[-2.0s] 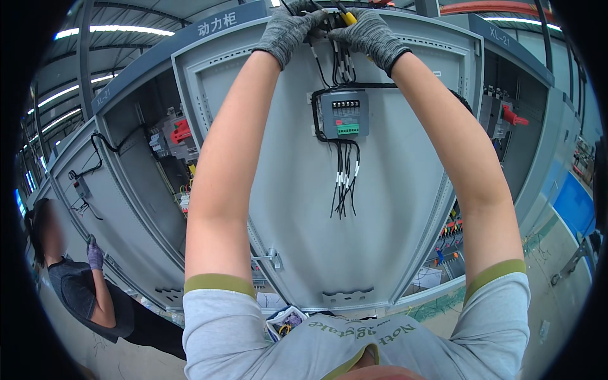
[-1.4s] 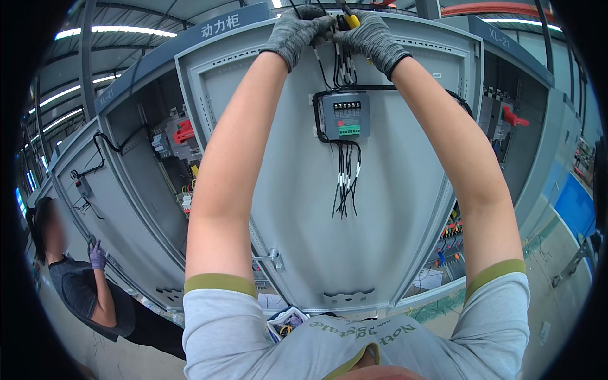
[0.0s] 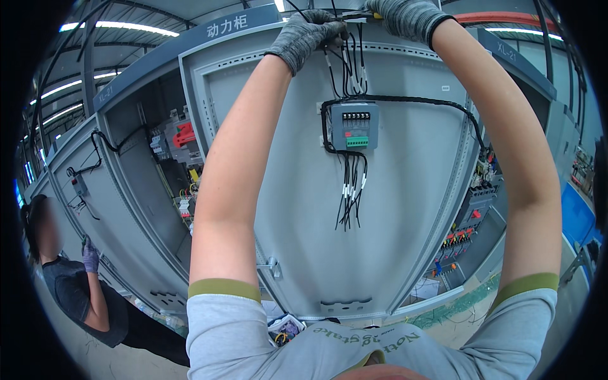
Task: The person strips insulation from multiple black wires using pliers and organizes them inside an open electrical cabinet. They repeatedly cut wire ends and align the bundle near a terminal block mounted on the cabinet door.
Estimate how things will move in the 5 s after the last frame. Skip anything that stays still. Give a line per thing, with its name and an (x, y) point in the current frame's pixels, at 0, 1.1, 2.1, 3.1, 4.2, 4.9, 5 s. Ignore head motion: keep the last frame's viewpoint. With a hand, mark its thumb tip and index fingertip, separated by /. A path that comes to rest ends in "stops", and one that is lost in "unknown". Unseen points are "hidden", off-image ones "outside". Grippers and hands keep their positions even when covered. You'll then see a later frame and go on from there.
yellow-handled cutting pliers: (371, 15) (355, 24) (360, 19) (364, 10) hidden (389, 72) (406, 79)
bunch of black wires with white labels: (350, 63) (349, 67) (351, 64) (350, 61) (368, 62) (343, 68) (348, 71)
left hand: (343, 26)/(343, 25) (343, 24)/(343, 21) (336, 22)/(335, 22) (337, 23)/(335, 21) (341, 19)/(342, 18) (314, 53)/(311, 53) (327, 61)/(324, 60)
right hand: (386, 17)/(386, 10) (332, 35)/(344, 32) (338, 32)/(349, 25) (381, 8)/(379, 7) (392, 12)/(393, 9) (367, 78)/(370, 72) (382, 82)/(381, 80)

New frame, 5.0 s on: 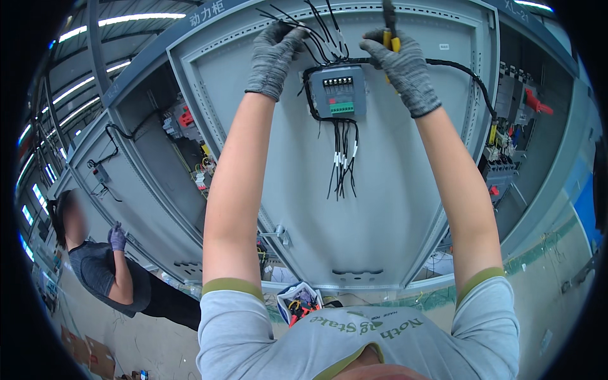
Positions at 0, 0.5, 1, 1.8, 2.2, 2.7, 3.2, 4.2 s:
yellow-handled cutting pliers: (391, 38) (425, 139) (425, 190) (422, 244) (379, 243) (329, 197) (310, 157) (302, 139)
bunch of black wires with white labels: (321, 36) (315, 36) (319, 36) (297, 36) stops
thin black cable tie ends: hidden hidden hidden hidden hidden hidden (288, 117) (298, 89)
left hand: (304, 30)/(302, 29) (291, 27)/(295, 23) (291, 19)/(296, 24) (268, 59)/(267, 54) (358, 225)/(351, 207) (321, 169)/(318, 158) (307, 116)/(305, 115) (300, 90)/(299, 76)
right hand: (363, 44)/(365, 41) (401, 134)/(402, 132) (406, 190)/(408, 188) (408, 246)/(407, 246) (369, 255)/(376, 236) (327, 202)/(311, 216) (310, 153)/(296, 161) (294, 130)/(285, 153)

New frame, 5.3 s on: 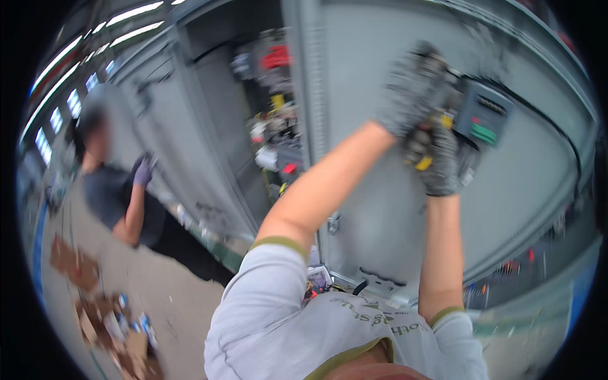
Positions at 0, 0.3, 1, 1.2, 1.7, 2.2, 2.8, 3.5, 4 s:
yellow-handled cutting pliers: (435, 128) (423, 176) (549, 182) (551, 175) (549, 175) (551, 179) (549, 178) (569, 192) (556, 164)
black wrapped cable harness: (541, 116) (541, 116) (541, 116) (541, 116) (541, 116) (541, 116) (541, 116) (555, 128) (540, 121)
thin black cable tie ends: (387, 72) (368, 69) (553, 141) (554, 135) (554, 134) (552, 134) (554, 133) hidden hidden
left hand: (437, 71)/(433, 63) (355, 54)/(371, 41) (556, 156)/(548, 152) (554, 152)/(550, 151) (554, 150)/(551, 151) (551, 150)/(548, 148) (553, 150)/(549, 146) (556, 145)/(558, 134) (545, 133)/(553, 125)
right hand: (438, 114)/(426, 130) (417, 174)/(399, 193) (550, 180)/(538, 194) (548, 173)/(540, 190) (546, 173)/(537, 187) (550, 170)/(540, 186) (547, 172)/(538, 182) (565, 185)/(571, 181) (555, 169)/(560, 166)

